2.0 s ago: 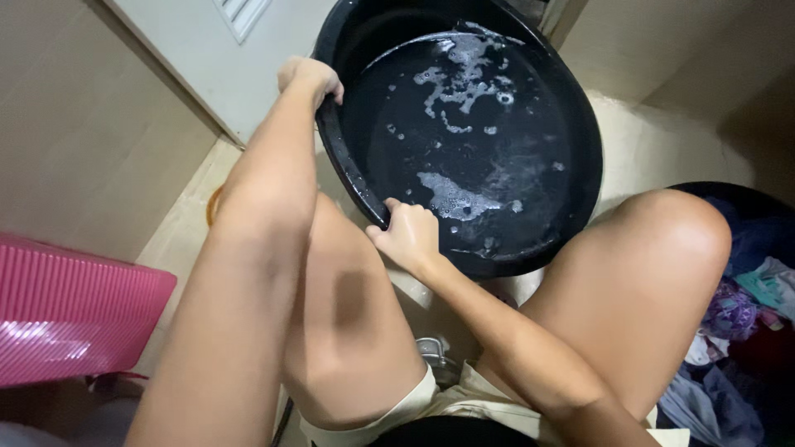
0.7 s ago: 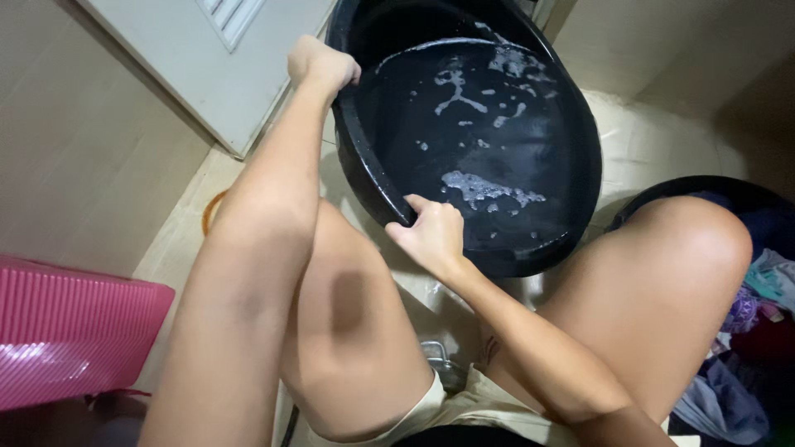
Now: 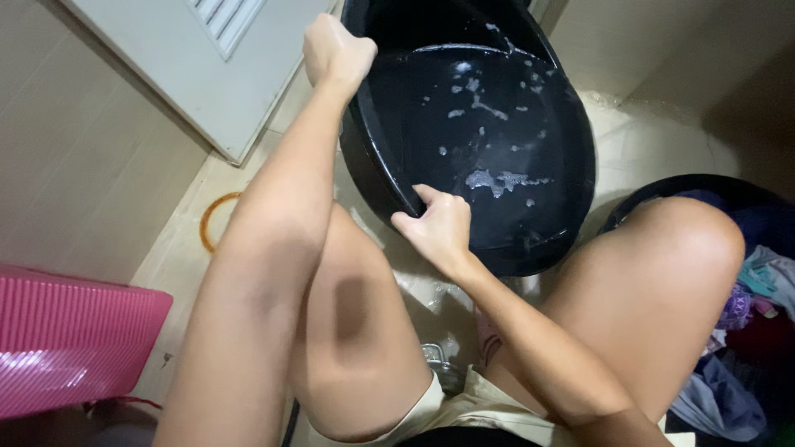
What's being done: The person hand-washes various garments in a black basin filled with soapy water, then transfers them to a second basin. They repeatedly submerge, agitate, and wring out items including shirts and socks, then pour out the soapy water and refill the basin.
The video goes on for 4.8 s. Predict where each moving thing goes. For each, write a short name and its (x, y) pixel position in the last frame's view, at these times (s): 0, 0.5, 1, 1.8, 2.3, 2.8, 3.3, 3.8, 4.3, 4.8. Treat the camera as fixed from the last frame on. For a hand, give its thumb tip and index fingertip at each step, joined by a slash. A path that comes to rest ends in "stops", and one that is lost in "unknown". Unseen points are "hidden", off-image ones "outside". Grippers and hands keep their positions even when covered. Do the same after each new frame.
large black basin: (467, 124) (469, 124) (472, 126) (475, 121) (468, 115) (493, 108) (521, 97) (516, 94) (516, 102) (491, 92)
left hand: (357, 47)/(344, 43) (381, 45)/(363, 43) (382, 37)/(368, 28) (393, 80)/outside (380, 60)/outside (413, 43)/outside (444, 53)/outside (444, 38)/outside (414, 43)/outside (396, 46)/outside
right hand: (401, 212)/(406, 196) (399, 204)/(405, 194) (397, 193)/(403, 182) (385, 181)/(396, 172) (373, 167)/(379, 164) (423, 181)/(407, 186) (536, 189)/(530, 183) (529, 174)/(517, 173) (525, 135)/(524, 135) (483, 218)/(480, 221)

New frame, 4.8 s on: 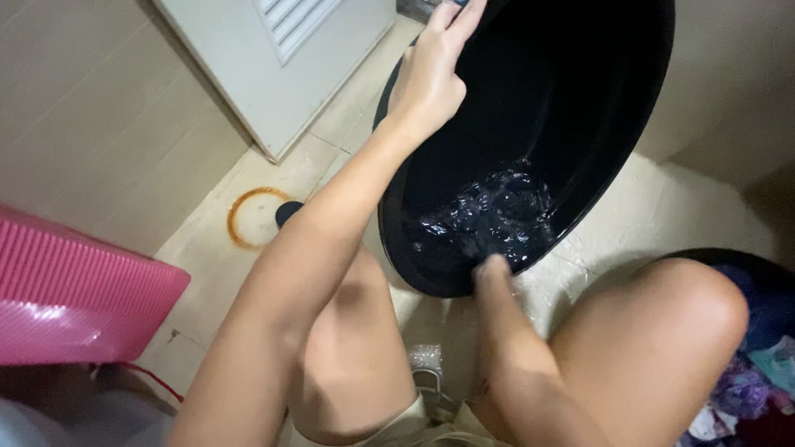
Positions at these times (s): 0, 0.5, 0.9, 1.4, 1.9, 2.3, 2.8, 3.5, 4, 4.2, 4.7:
large black basin: (524, 124) (490, 105) (497, 69) (509, 86) (462, 103) (453, 133) (459, 167) (458, 156) stops
black handheld shower head: (289, 215) (289, 215) (289, 215) (289, 215) (289, 215) (289, 215) (289, 215) (289, 215) (283, 218) (282, 222) (341, 92)
left hand: (440, 68)/outside (447, 72)/(502, 5) (533, 100)/(597, 51) (543, 129)/(615, 84) (384, 72)/outside (339, 111)/(315, 58) (359, 167)/(343, 134) (324, 139)/(329, 131) (307, 264)/(289, 265) (300, 264)/(283, 265) (338, 170)/(324, 169)
right hand: (498, 247)/(495, 250) (428, 239)/(416, 237) (410, 228)/(398, 227) (411, 232)/(401, 228) (437, 250)/(432, 245) (514, 259)/(525, 258) (542, 258)/(574, 266) (430, 199)/(433, 186) (364, 181)/(362, 183) (360, 192)/(358, 195) (348, 153)/(342, 151)

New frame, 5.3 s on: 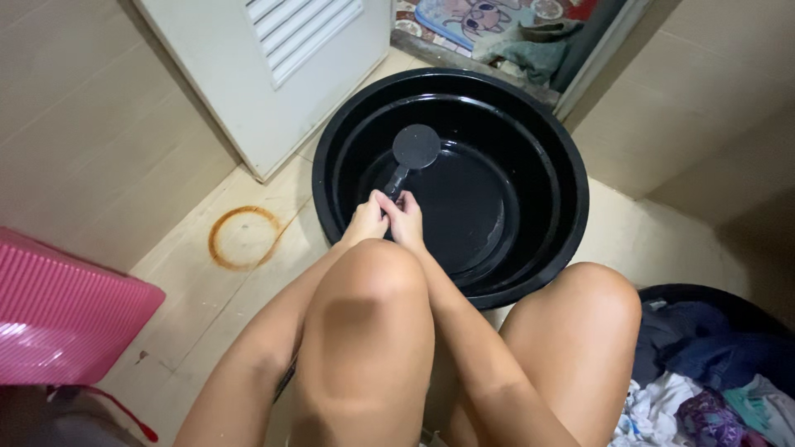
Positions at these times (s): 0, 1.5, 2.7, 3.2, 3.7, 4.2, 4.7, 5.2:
black handheld shower head: (416, 147) hidden (405, 216) stops
bunch of navy, purple and teal clothes: (718, 407) (718, 407) outside outside outside (472, 199) (461, 224) (461, 224)
left hand: (389, 212)/(381, 199) (389, 221)/(387, 211) (648, 328)/(642, 322) (686, 319)/(673, 315) (682, 172)/(718, 205) (449, 188)/(461, 212) (542, 192)/(540, 194) (744, 357)/(735, 359)
right hand: (380, 194)/(387, 199) (392, 207)/(400, 198) (732, 418)/outside outside outside (499, 179)/(514, 160) (587, 223)/(598, 210) (698, 424)/outside

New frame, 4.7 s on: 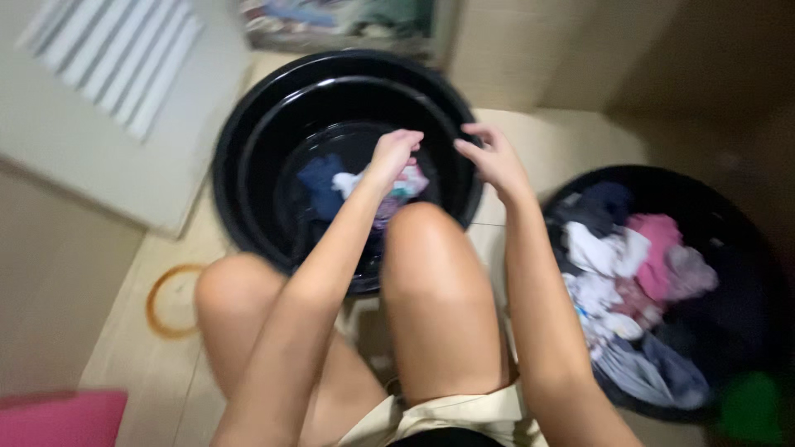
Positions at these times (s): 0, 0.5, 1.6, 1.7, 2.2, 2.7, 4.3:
bunch of pink and white clothes: (636, 261) (636, 261) (636, 193) (595, 173) (387, 159) (419, 161) (419, 161)
dark gray and light blue clothes: (593, 214) (593, 214) (593, 214) (593, 214) (593, 214) (593, 214) (392, 109)
left hand: (419, 139)/(420, 141) (624, 209)/(621, 213) (562, 181)/(563, 190) (538, 156)/(544, 168) (398, 142)/(384, 156) (558, 174)/(537, 164) (398, 158)/(409, 167)
right hand: (462, 151)/(470, 135) (614, 278)/(716, 258) (673, 194)/(685, 172) (631, 168)/(640, 142) (422, 139)/(423, 127) (570, 206)/(586, 194) (392, 53)/(422, 39)

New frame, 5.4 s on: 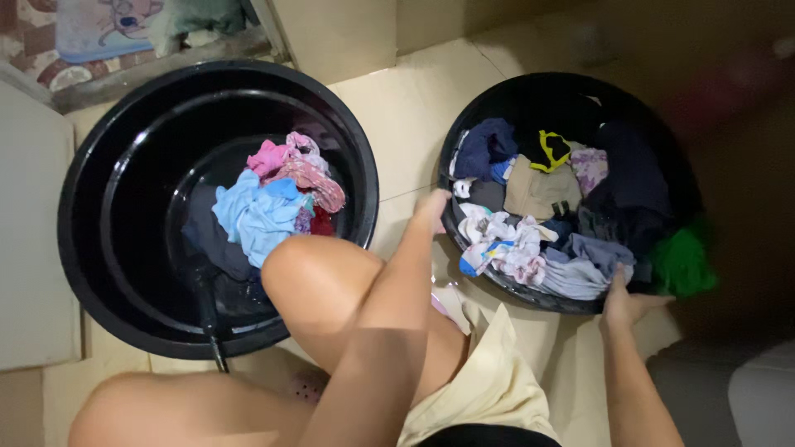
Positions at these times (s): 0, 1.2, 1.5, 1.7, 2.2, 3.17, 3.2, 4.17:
black laundry basin: (571, 192) (487, 156) stops
bunch of white patterned socks: (503, 245) (503, 245) (419, 195) (430, 199) (175, 118) (178, 220) stops
lavender-gray garment: (581, 267) (581, 267) (473, 242) (472, 239) (251, 112) (188, 168) stops
khaki and yellow-trimmed black clothes: (543, 178) (543, 178) (543, 178) (543, 178) (543, 178) (543, 178) (543, 178) (457, 157)
left hand: (449, 191)/(453, 199) (436, 194)/(422, 181) (431, 204)/(432, 194) (424, 194)/(416, 182) (190, 106)/(178, 102) (309, 184)/(307, 177) (317, 178)/(315, 171) (282, 175)/(290, 171)
right hand: (618, 265)/(673, 290) (523, 241)/(547, 227) (474, 241)/(491, 212) (479, 213)/(490, 198) (281, 81)/(280, 53) (379, 95)/(402, 41) (400, 108)/(429, 50) (466, 136)/(472, 114)

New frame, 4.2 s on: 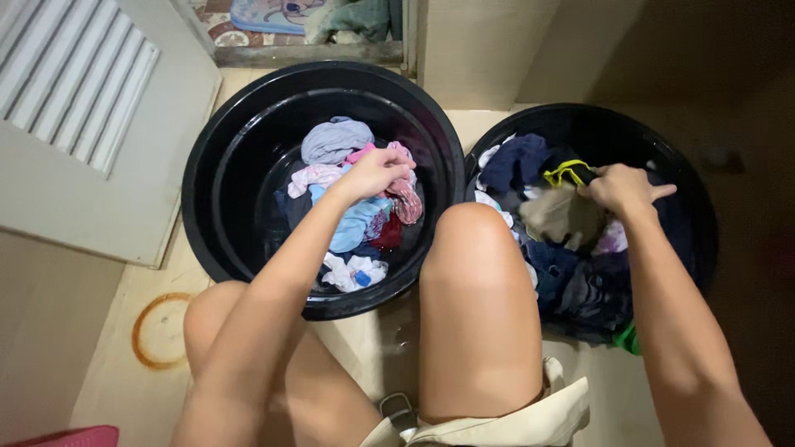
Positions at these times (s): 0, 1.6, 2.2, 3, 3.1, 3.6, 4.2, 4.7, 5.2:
khaki and yellow-trimmed black clothes: (565, 205) (247, 123) (272, 180) stops
dark navy garment: (647, 220) (647, 220) (647, 220) (610, 184) (629, 140) (368, 147) (345, 196) (373, 218) (373, 218)
left hand: (409, 169)/(414, 167) (283, 155)/(283, 158) (397, 172)/(395, 161) (407, 176)/(412, 171) (406, 174)/(412, 169) (335, 137)/(372, 147) (293, 241)/(281, 226) (386, 171)/(382, 171) (412, 171)/(412, 171)
right hand: (579, 189)/(590, 172) (283, 38)/(313, 9) (415, 141)/(420, 138) (595, 202)/(626, 179) (618, 162)/(651, 126) (347, 111)/(375, 110) (368, 153)/(367, 126) (453, 113)/(462, 92) (485, 192)/(502, 173)

